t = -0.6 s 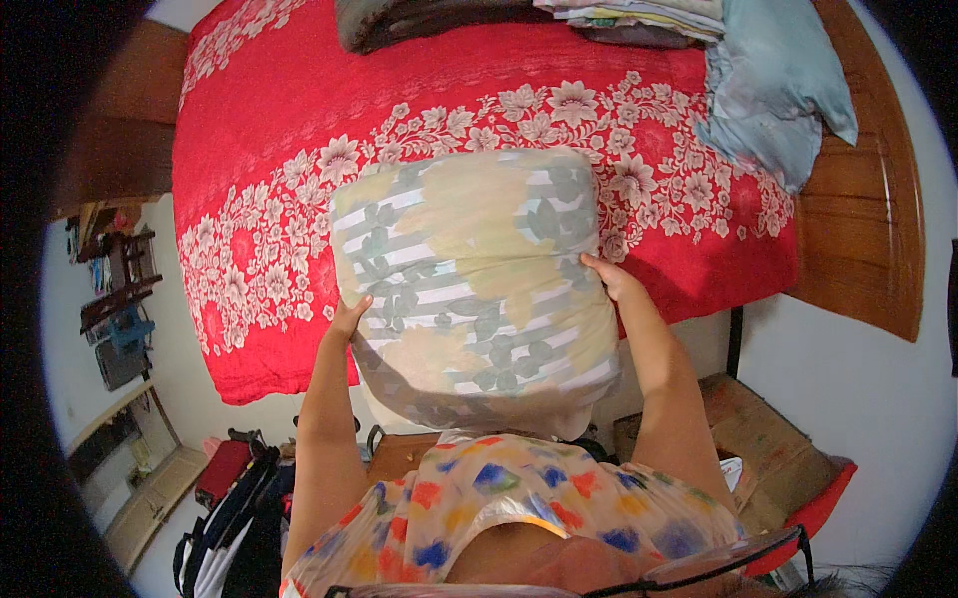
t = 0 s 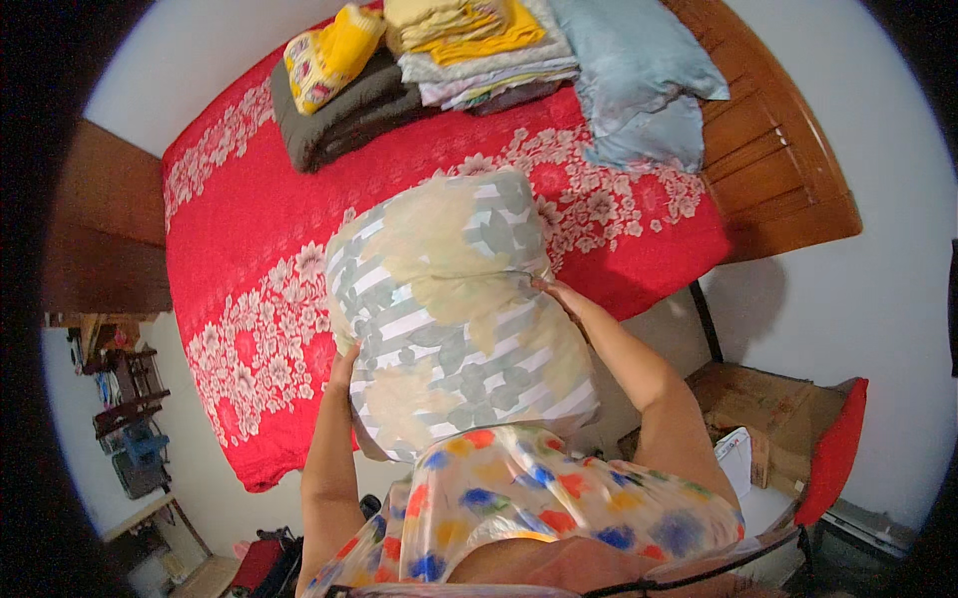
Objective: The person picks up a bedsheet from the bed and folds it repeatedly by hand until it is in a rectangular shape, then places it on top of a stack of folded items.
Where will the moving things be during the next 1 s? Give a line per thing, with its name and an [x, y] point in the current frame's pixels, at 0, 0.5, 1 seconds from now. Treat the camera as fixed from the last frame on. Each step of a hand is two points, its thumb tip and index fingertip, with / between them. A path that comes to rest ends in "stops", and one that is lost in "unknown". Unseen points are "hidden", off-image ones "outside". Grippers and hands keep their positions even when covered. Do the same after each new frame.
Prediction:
folded beige and gray patterned quilt: [452, 311] [483, 282] [553, 282]
left hand: [359, 345]/[358, 338] [383, 292]/[388, 279] [489, 318]/[468, 278]
right hand: [533, 285]/[525, 292] [572, 269]/[580, 256] [641, 273]/[682, 262]

